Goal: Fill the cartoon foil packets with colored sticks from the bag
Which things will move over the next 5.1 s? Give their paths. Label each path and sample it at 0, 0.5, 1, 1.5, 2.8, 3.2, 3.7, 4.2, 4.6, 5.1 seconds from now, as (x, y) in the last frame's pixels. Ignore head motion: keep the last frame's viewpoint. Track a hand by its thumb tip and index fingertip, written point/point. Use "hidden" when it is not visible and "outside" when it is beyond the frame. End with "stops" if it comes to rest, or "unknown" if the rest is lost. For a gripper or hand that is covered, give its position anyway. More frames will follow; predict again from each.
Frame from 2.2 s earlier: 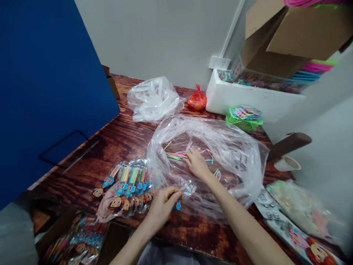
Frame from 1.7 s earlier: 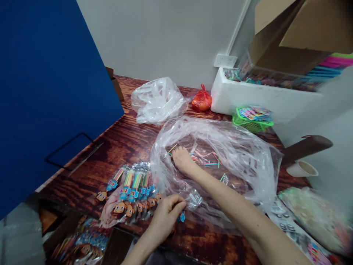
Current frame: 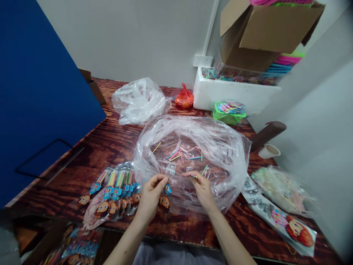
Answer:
cartoon foil packet: (168, 185) (164, 190) (165, 191) (164, 193) (165, 195) (164, 196) (163, 195) (165, 195) (169, 199) (166, 202)
bunch of colored sticks: (195, 178) (191, 182) (201, 173) (209, 165) (195, 187) (193, 188) (192, 189) (193, 190) (199, 177) (186, 175)
left hand: (167, 179)/(166, 182) (165, 182)/(164, 186) (164, 184)/(164, 187) (164, 185)/(164, 187) (164, 187)/(164, 190) (163, 188)/(163, 191) (163, 188)/(163, 190) (164, 188)/(164, 190) (167, 193)/(171, 190) (165, 195)/(170, 192)
right hand: (190, 177)/(184, 177) (187, 182)/(181, 180) (207, 172)/(202, 174) (205, 167)/(204, 170) (187, 186)/(183, 189) (185, 187)/(182, 190) (184, 188)/(181, 190) (185, 189)/(181, 190) (192, 176)/(190, 173) (181, 174)/(174, 175)

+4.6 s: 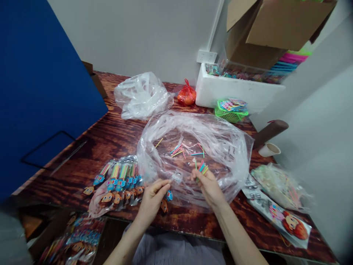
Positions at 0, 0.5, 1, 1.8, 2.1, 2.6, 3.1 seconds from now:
cartoon foil packet: (171, 191) (168, 194) (172, 194) (168, 188) (163, 197) (161, 192) (169, 183)
bunch of colored sticks: (201, 170) (190, 167) (188, 163) (173, 178) (162, 185) (162, 187) (169, 179)
left hand: (169, 186)/(172, 183) (168, 187)/(171, 185) (170, 186)/(174, 184) (165, 187)/(166, 182) (163, 187)/(162, 180) (160, 180)/(161, 182) (169, 185)/(169, 177)
right hand: (194, 170)/(192, 167) (184, 167)/(177, 168) (189, 158)/(187, 160) (171, 175)/(171, 158) (160, 191)/(157, 168) (167, 186)/(164, 186) (176, 174)/(171, 179)

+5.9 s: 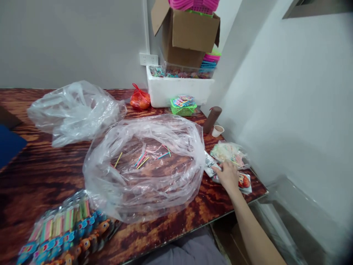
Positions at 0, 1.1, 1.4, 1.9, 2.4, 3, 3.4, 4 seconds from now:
cartoon foil packet: hidden (215, 165) (212, 164) (185, 194) (160, 205) (156, 202) stops
large clear plastic bag: (146, 166) (146, 166) (146, 166) (146, 166) (146, 166) (153, 160) (154, 159) (164, 157)
right hand: (215, 167)/(220, 168) (222, 158)/(220, 154) (220, 157)/(219, 160) (201, 181)/(197, 183) (166, 169)/(169, 180) (174, 146)/(172, 146) (172, 143)/(173, 145) (188, 148)/(188, 148)

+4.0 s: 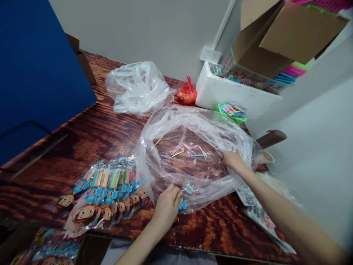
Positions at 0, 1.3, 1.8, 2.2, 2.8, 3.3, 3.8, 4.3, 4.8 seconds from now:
right hand: (224, 161)/(222, 160) (225, 156)/(223, 159) (217, 154)/(211, 155) (199, 166)/(188, 159) (201, 159)/(200, 161) (198, 154)/(197, 149) (199, 147)/(197, 148) (179, 152)/(176, 152) (178, 148)/(177, 148)

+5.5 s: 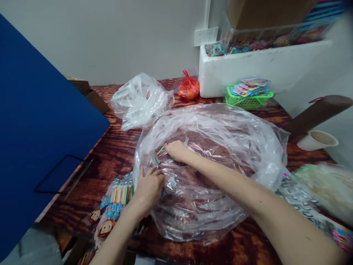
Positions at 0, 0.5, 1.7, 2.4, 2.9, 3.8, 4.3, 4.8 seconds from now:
cartoon foil packet: (165, 190) (165, 190) (135, 211) (190, 205) (171, 205) (167, 214) (179, 232) (181, 232)
bunch of colored sticks: (162, 152) hidden (191, 162) (203, 184) (210, 192) (201, 175) (199, 174) (194, 183)
left hand: (161, 181)/(164, 186) (163, 182)/(165, 189) (134, 198)/(141, 198) (185, 197)/(191, 202) (168, 194)/(168, 197) (163, 203)/(163, 206) (176, 214)/(180, 227) (179, 214)/(181, 228)
right hand: (168, 151)/(165, 151) (157, 157)/(158, 155) (182, 168)/(186, 173) (197, 189)/(197, 191) (203, 194)/(197, 195) (198, 180)/(197, 182) (198, 169)/(197, 169) (186, 180)/(186, 181)

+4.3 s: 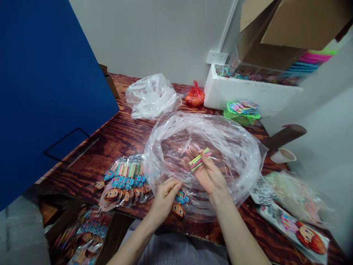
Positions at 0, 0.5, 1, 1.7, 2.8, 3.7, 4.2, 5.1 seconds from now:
cartoon foil packet: (181, 196) (182, 196) (176, 195) hidden (150, 191) (148, 201) (92, 171) (97, 174)
bunch of colored sticks: (200, 160) (196, 164) (177, 184) hidden (153, 186) (151, 193) (95, 163) (102, 167)
left hand: (181, 183)/(181, 194) (183, 183)/(182, 195) (176, 182)/(181, 177) (112, 166)/(115, 165) (148, 185)/(149, 184) (151, 191)/(152, 192) (91, 164)/(94, 162) (130, 171)/(129, 175)
right hand: (203, 152)/(202, 153) (195, 157)/(193, 160) (187, 172)/(181, 172) (127, 164)/(131, 159) (193, 171)/(187, 168) (155, 180)/(154, 181) (193, 174)/(189, 173) (157, 151)/(163, 149)

